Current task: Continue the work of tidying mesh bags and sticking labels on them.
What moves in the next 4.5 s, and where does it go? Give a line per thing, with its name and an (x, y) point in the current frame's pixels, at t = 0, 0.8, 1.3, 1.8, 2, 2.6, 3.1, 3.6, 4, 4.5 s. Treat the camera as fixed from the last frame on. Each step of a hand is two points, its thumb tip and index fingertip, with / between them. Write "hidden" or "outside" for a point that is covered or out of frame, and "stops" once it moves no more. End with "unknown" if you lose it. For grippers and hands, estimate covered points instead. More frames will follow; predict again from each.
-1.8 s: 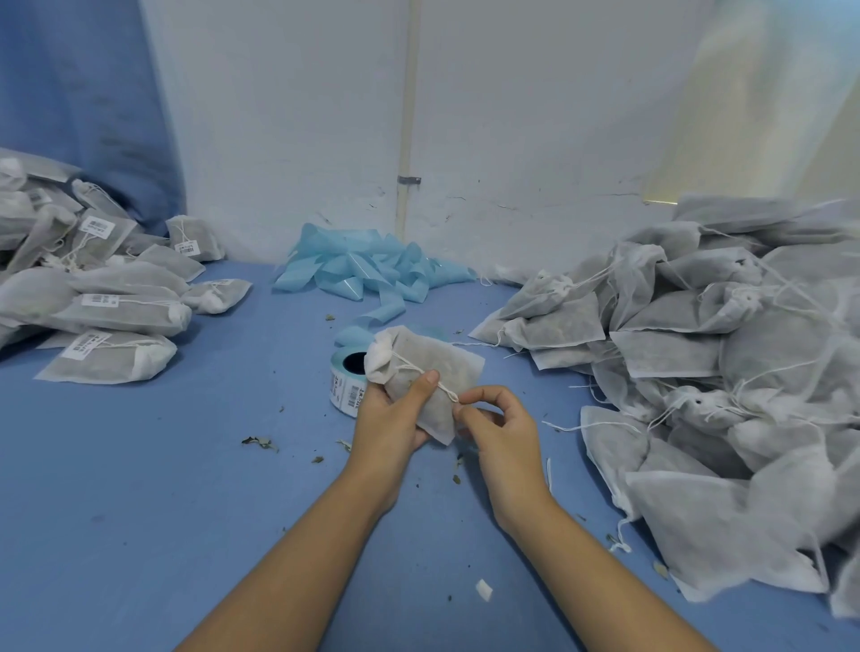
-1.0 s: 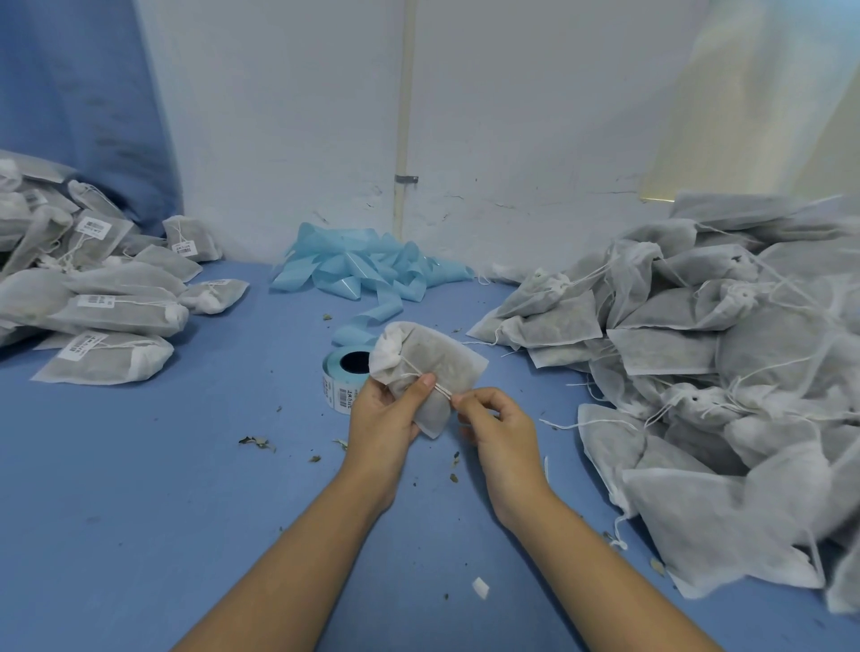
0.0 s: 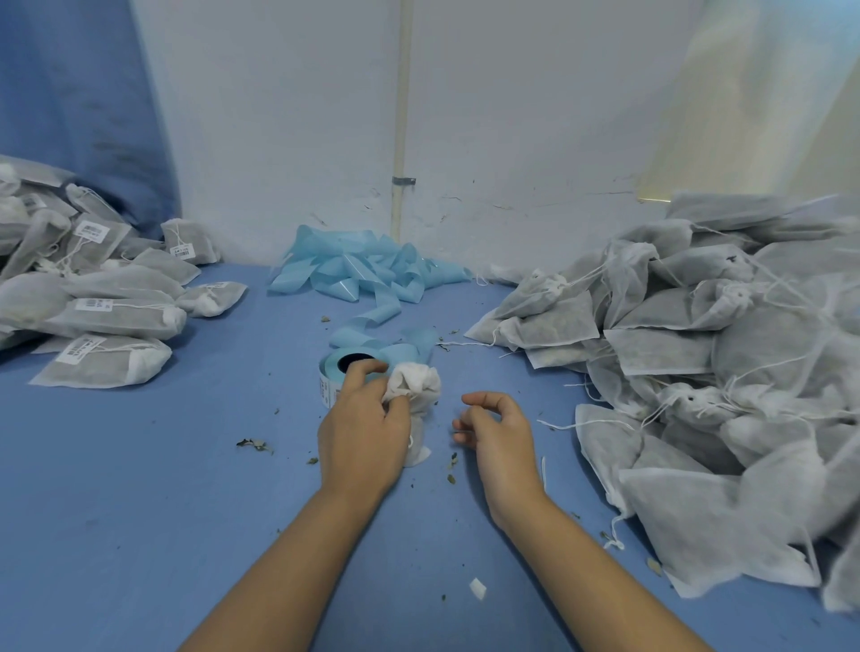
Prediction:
white mesh drawstring bag: (411, 410) (409, 424) (426, 429) (424, 425) (424, 424) (422, 425) (423, 399) (412, 370) (406, 362) (423, 368)
roll of barcode labels on blue backing: (347, 374) (355, 373) (369, 373) (369, 372) (369, 373) (369, 372) (359, 369) stops
white barcode label: hidden hidden hidden hidden hidden (466, 402) (492, 382) (432, 379) (427, 385) (436, 395)
left hand: (388, 388)/(398, 403) (396, 410)/(409, 415) (418, 419)/(446, 407) (411, 419)/(439, 406) (411, 417)/(441, 401) (404, 414)/(435, 408) (408, 395)/(429, 369) (414, 368)/(416, 349) (407, 356)/(409, 347) (419, 352)/(423, 358)
right hand: (470, 416)/(462, 400) (468, 416)/(460, 399) (457, 396)/(460, 373) (459, 392)/(445, 380) (464, 388)/(455, 376) (470, 388)/(453, 389) (508, 377)/(498, 367) (451, 395)/(443, 377) (441, 406)/(430, 384) (438, 391)/(466, 349)

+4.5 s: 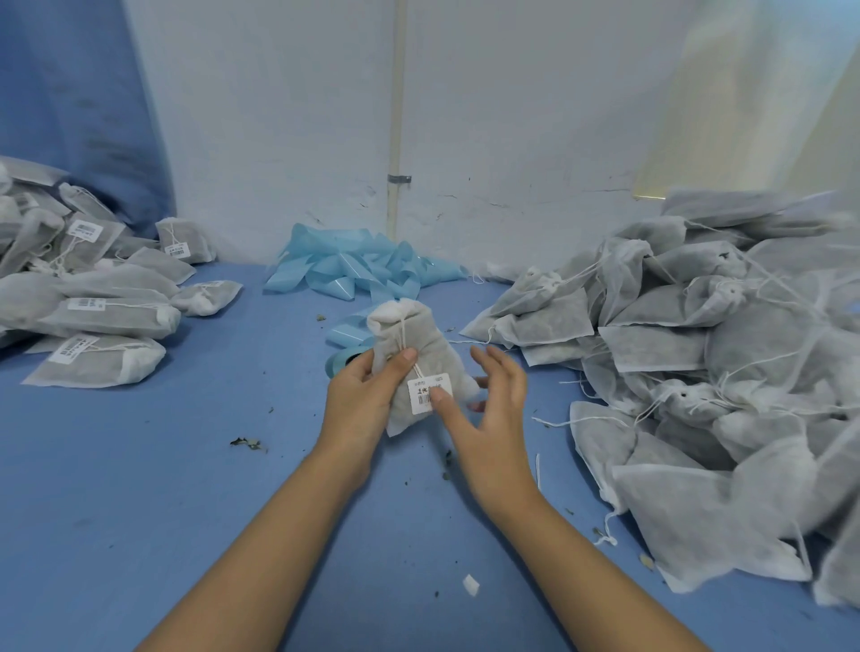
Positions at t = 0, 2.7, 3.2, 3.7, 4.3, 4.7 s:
white mesh drawstring bag: (418, 366) (190, 307) stops
white mesh drawstring bag: (696, 423) (704, 425) (585, 365) (504, 373) (470, 369) (472, 361)
left hand: (413, 350)/(417, 356) (656, 391)/(634, 394) (504, 327)/(507, 345) (452, 379)/(458, 373) (459, 408)/(474, 377) (466, 424)/(483, 383)

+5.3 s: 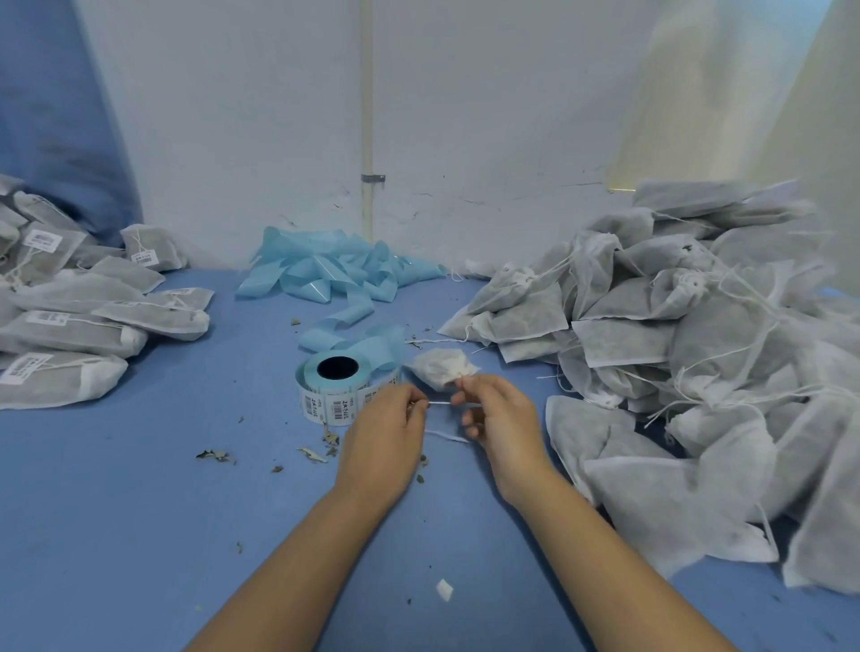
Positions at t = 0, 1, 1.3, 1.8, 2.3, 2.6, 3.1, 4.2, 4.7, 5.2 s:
white mesh drawstring bag: (442, 368) (433, 349) (451, 365) (450, 370) (448, 381) (448, 384) (462, 363) (469, 362) (459, 369) (427, 352)
left hand: (417, 390)/(423, 400) (424, 373)/(443, 366) (432, 385)/(449, 387) (448, 393)/(456, 407) (406, 370)/(421, 380) (414, 370)/(428, 382) (391, 380)/(400, 398) (431, 399)/(439, 403) (422, 383)/(421, 389) (434, 387)/(439, 389)
right hand: (464, 382)/(456, 388) (448, 409)/(433, 349) (453, 390)/(439, 350) (466, 377)/(469, 368) (455, 379)/(449, 383) (469, 376)/(453, 392) (451, 376)/(441, 362) (465, 377)/(453, 372) (468, 389)/(464, 405) (455, 409)/(440, 354)

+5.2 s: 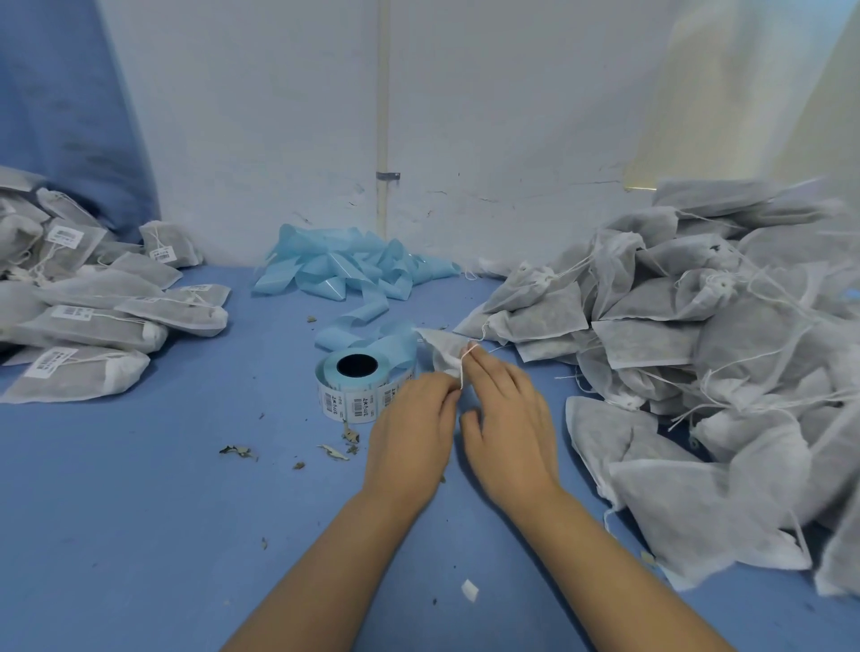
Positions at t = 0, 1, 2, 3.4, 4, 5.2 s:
white mesh drawstring bag: (447, 351) (462, 376) (461, 368) (452, 353) (449, 359) (431, 420)
left hand: (455, 386)/(460, 388) (444, 379)/(450, 393) (450, 384)/(462, 393) (412, 346)/(420, 319) (419, 356)/(422, 330) (412, 389)/(421, 407)
right hand: (475, 408)/(460, 353) (453, 397)/(447, 396) (479, 384)/(473, 391) (471, 385)/(488, 384) (468, 378)/(479, 382) (468, 392)/(465, 382)

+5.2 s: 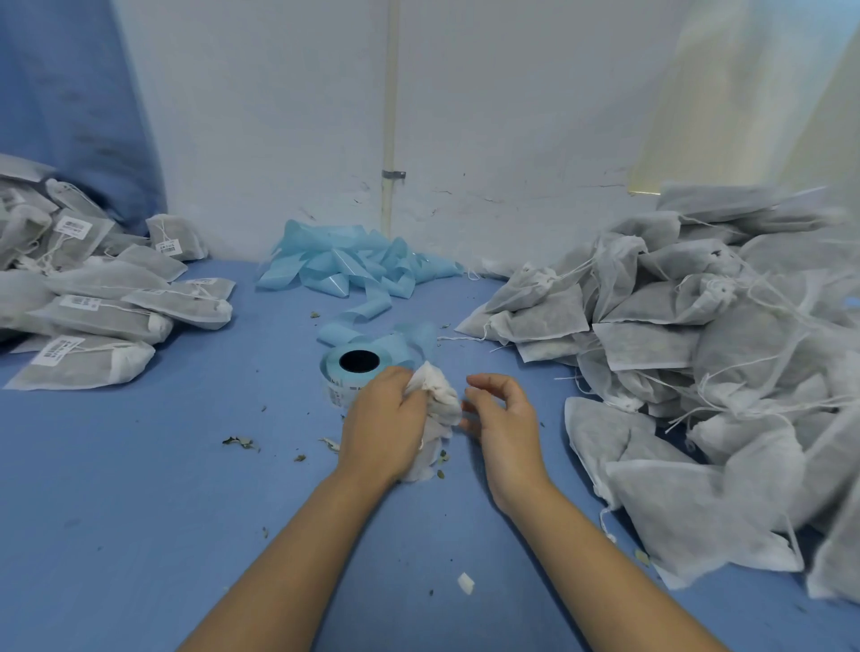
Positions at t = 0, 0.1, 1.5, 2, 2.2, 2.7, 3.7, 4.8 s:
white mesh drawstring bag: (431, 417) (441, 424) (437, 425) (438, 427) (437, 426) (428, 389) (411, 360) (466, 360)
white barcode label: hidden hidden (459, 379) (460, 380) (461, 381) (505, 378) (428, 379) (467, 380)
left hand: (413, 385)/(422, 403) (428, 397)/(455, 384) (422, 407)/(446, 396) (430, 405)/(444, 399) (429, 406)/(442, 403) (419, 373)/(424, 327) (404, 342)/(401, 325) (461, 373)/(463, 399)
right hand: (468, 390)/(465, 380) (472, 386)/(475, 368) (467, 383)/(462, 377) (473, 383)/(463, 375) (475, 384)/(463, 377) (527, 374)/(521, 367) (432, 401)/(423, 392) (478, 371)/(470, 365)

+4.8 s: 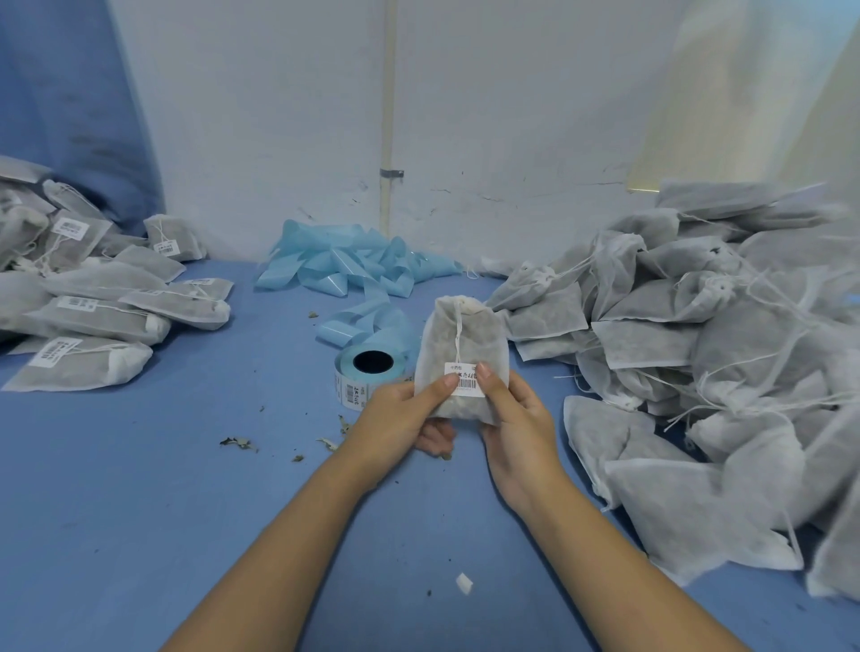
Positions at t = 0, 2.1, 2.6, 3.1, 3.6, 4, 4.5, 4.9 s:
white mesh drawstring bag: (464, 359) (117, 318) stops
white mesh drawstring bag: (646, 344) (516, 348) (490, 357) (515, 346) (474, 360) (474, 359) (492, 345) (506, 342)
white barcode label: (465, 379) hidden hidden (61, 291) stops
left hand: (459, 372)/(461, 398) (445, 357)/(472, 337) (433, 351)/(468, 332) (461, 384)/(466, 385) (442, 390)/(460, 384) (461, 402)/(473, 374) (468, 409)/(485, 368) (438, 383)/(443, 393)
right hand: (476, 370)/(468, 364) (494, 372)/(506, 370) (484, 380)/(485, 359) (504, 361)/(494, 371) (471, 376)/(466, 395) (463, 386)/(459, 399) (477, 383)/(473, 381) (492, 367)/(488, 370)

